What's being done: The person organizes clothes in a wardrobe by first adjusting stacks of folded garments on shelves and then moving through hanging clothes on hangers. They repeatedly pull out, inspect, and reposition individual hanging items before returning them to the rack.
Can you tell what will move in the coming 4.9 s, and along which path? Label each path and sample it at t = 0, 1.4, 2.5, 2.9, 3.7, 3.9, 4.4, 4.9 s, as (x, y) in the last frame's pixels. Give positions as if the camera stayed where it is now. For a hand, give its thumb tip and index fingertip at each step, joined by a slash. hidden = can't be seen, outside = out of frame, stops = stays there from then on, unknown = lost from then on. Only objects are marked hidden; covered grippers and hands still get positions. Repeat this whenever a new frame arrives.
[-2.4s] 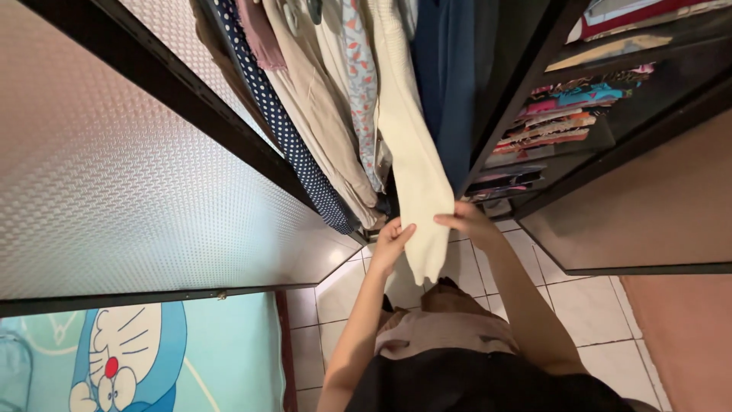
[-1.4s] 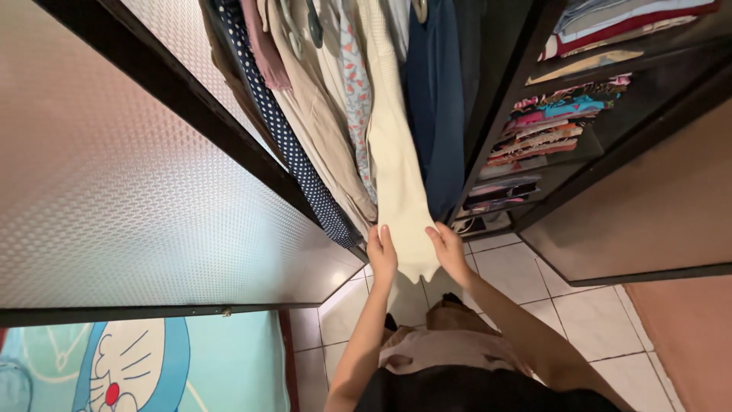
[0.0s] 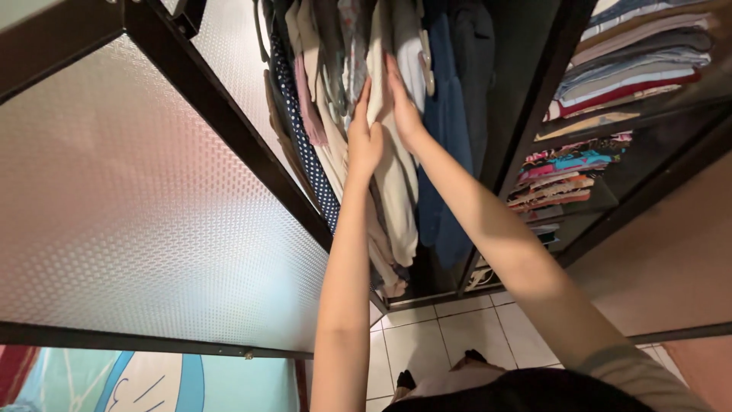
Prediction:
cream knit cardigan: (389, 154) (408, 113) (408, 113) (408, 113) (408, 113) (410, 116) (413, 151) (407, 155)
white shirt: (411, 63) (406, 60) (418, 105) stops
gray and coral floral garment: (355, 69) (355, 69) (355, 69) (355, 69) (355, 69) (355, 69) (364, 124) (359, 132)
left hand: (374, 122)/(368, 79) (414, 102)/(382, 65) (422, 165)/(421, 162) (432, 172)/(436, 163) (421, 174)/(405, 154) (400, 142)/(392, 120) (388, 137)/(372, 128) (372, 156)/(378, 150)
right hand: (391, 73)/(388, 53) (390, 91)/(410, 60) (410, 170)/(416, 151) (454, 177)/(476, 152) (444, 164)/(461, 140) (405, 129)/(419, 102) (443, 100)/(437, 87) (443, 93)/(438, 94)

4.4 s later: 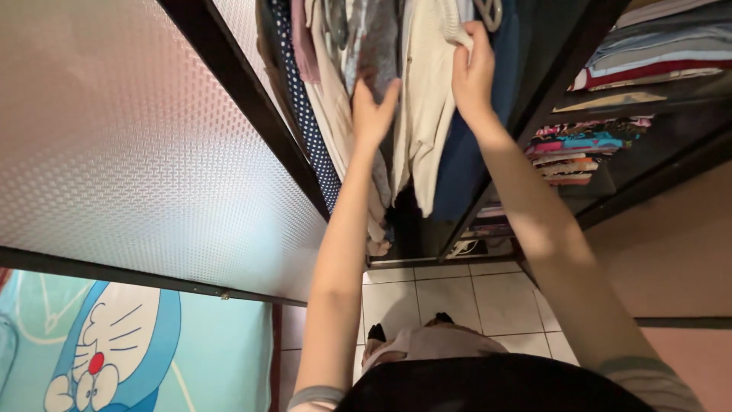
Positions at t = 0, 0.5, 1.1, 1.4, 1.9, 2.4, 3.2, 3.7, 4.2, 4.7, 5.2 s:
cream knit cardigan: (426, 97) (417, 103) (412, 109) (405, 103) (417, 119) (413, 116) (407, 108) (414, 105) (424, 108) (417, 107) (412, 108)
gray and coral floral garment: (373, 57) (365, 69) (365, 66) (365, 66) (365, 66) (365, 66) (365, 66) (365, 66) (359, 80) stops
left hand: (396, 84)/(379, 72) (374, 104)/(383, 99) (377, 111)/(385, 106) (378, 102)/(378, 100) (391, 106)/(381, 105) (383, 103)/(377, 104) (395, 126)/(390, 127) (419, 143)/(410, 110) (360, 105)/(369, 107) (366, 106)/(366, 104) (365, 109)/(363, 105)
right hand: (464, 47)/(461, 29) (465, 39)/(459, 39) (447, 50)/(461, 56) (430, 121)/(440, 119) (445, 160)/(444, 158) (450, 158)/(445, 164) (428, 136)/(436, 135) (410, 120)/(444, 85) (467, 8)/outside (470, 7)/(472, 13) (466, 8)/(469, 16)

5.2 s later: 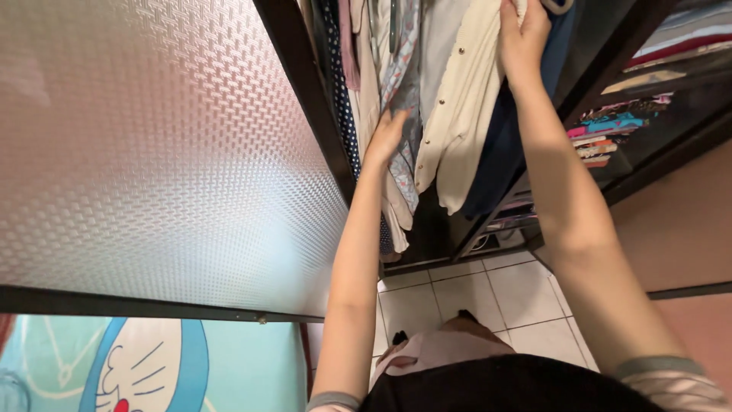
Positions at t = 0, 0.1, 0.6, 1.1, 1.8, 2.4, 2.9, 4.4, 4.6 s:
cream knit cardigan: (463, 101) (461, 98) (460, 98) (441, 57) (443, 49) stops
white shirt: hidden hidden hidden (489, 5) outside (477, 6) stops
gray and coral floral garment: (399, 80) (397, 79) (402, 75) (434, 67) stops
dark blue garment: (501, 143) (501, 143) (501, 143) (501, 143) (501, 143) (489, 22) (478, 38) (468, 104) (475, 100)
charcoal gray garment: hidden hidden hidden outside outside outside outside (505, 75) (518, 63)
left hand: (406, 108)/(395, 106) (405, 109)/(398, 105) (413, 113)/(409, 101) (449, 95)/(435, 84) (504, 25)/(485, 5) (578, 57)/(551, 23) (525, 65)/(511, 39) (462, 184)/(471, 163) (477, 185)/(474, 159)
right hand: outside/(509, 7) outside/(507, 8) (498, 8)/outside (461, 68)/(463, 40) (573, 82)/(583, 39) (534, 36)/(531, 7) (517, 57)/(571, 23) (473, 182)/(472, 179) (476, 188)/(503, 164)

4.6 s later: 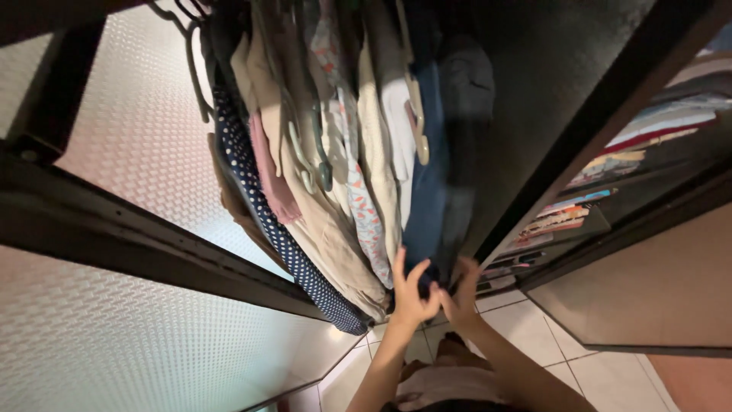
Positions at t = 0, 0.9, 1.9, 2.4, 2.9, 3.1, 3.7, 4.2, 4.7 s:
cream knit cardigan: (377, 172) (377, 172) (377, 172) (377, 172) (377, 172) (367, 148) (385, 158) stops
white shirt: (398, 132) (395, 110) (401, 127) (396, 122) stops
dark blue garment: (427, 189) (444, 167) stops
charcoal gray garment: (464, 154) (474, 111) stops
left hand: (435, 285)/(428, 259) (425, 134)/(383, 120) (414, 197)/(398, 187) (387, 243)/(364, 204) (430, 228)/(411, 197) (412, 211)/(369, 183) (383, 205)/(390, 202) (427, 219)/(376, 193) (427, 220)/(378, 186)
right hand: (434, 288)/(461, 259) (400, 152)/(413, 135) (398, 212)/(404, 193) (406, 230)/(401, 206) (371, 190)/(381, 151) (369, 198)/(382, 160) (392, 202)/(400, 179) (380, 198)/(395, 182) (389, 204)/(401, 193)

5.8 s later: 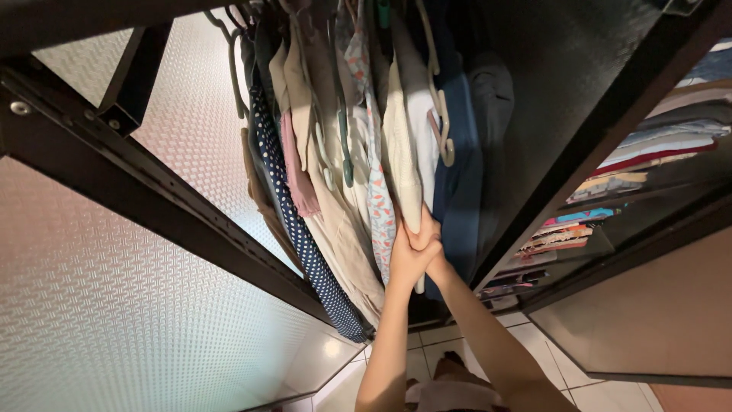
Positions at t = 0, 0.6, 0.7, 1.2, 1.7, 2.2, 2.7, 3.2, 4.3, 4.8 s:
beige long-sleeved shirt: (341, 229) (341, 229) (341, 229) (341, 229) (341, 229) (341, 229) (341, 229) (326, 232) (373, 238) (381, 251)
gray and coral floral garment: (381, 206) (366, 215) (358, 223) (382, 173) (392, 179) (392, 195) stops
off-white top on green hanger: (358, 183) (358, 183) (358, 183) (362, 173) (368, 182) (374, 175) (374, 180) (360, 178) stops
left hand: (441, 239)/(407, 204) (416, 285)/(399, 258) (396, 283)/(366, 243) (339, 222)/(354, 195) (374, 243)/(350, 210) (376, 243)/(360, 221) (382, 266)/(369, 249) (353, 302)/(319, 261) (378, 288)/(377, 276) (384, 294)/(388, 285)
right hand: (425, 228)/(434, 207) (417, 254)/(421, 222) (412, 269)/(406, 230) (360, 212)/(389, 180) (357, 219)/(372, 211) (366, 236)/(376, 235) (372, 248)/(373, 246) (326, 254)/(347, 219) (388, 255)/(384, 257) (410, 304)/(420, 304)

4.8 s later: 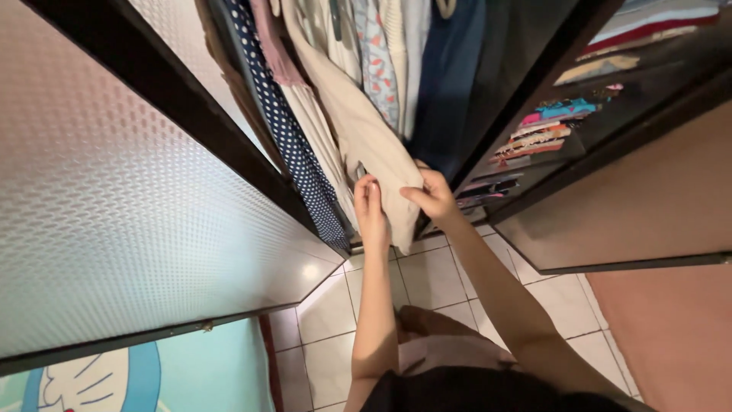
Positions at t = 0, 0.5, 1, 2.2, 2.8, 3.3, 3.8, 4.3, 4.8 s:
beige long-sleeved shirt: (366, 137) (359, 149) (365, 157) (367, 155) (368, 163) (356, 155) (357, 139) (365, 135) (360, 122)
left hand: (369, 186)/(372, 178) (361, 194)/(365, 185) (375, 206)/(376, 197) (388, 246)/(390, 242) (382, 249)/(386, 242) (375, 227)/(378, 219) (350, 190)/(369, 180) (346, 159)/(357, 148) (332, 155)/(339, 147)
right hand: (397, 191)/(406, 190) (427, 188)/(418, 184) (423, 203)/(429, 198) (430, 217)/(433, 218) (433, 233)/(428, 239) (398, 206)/(404, 189) (393, 197)/(388, 179) (358, 85)/(372, 88) (376, 49)/(379, 60)

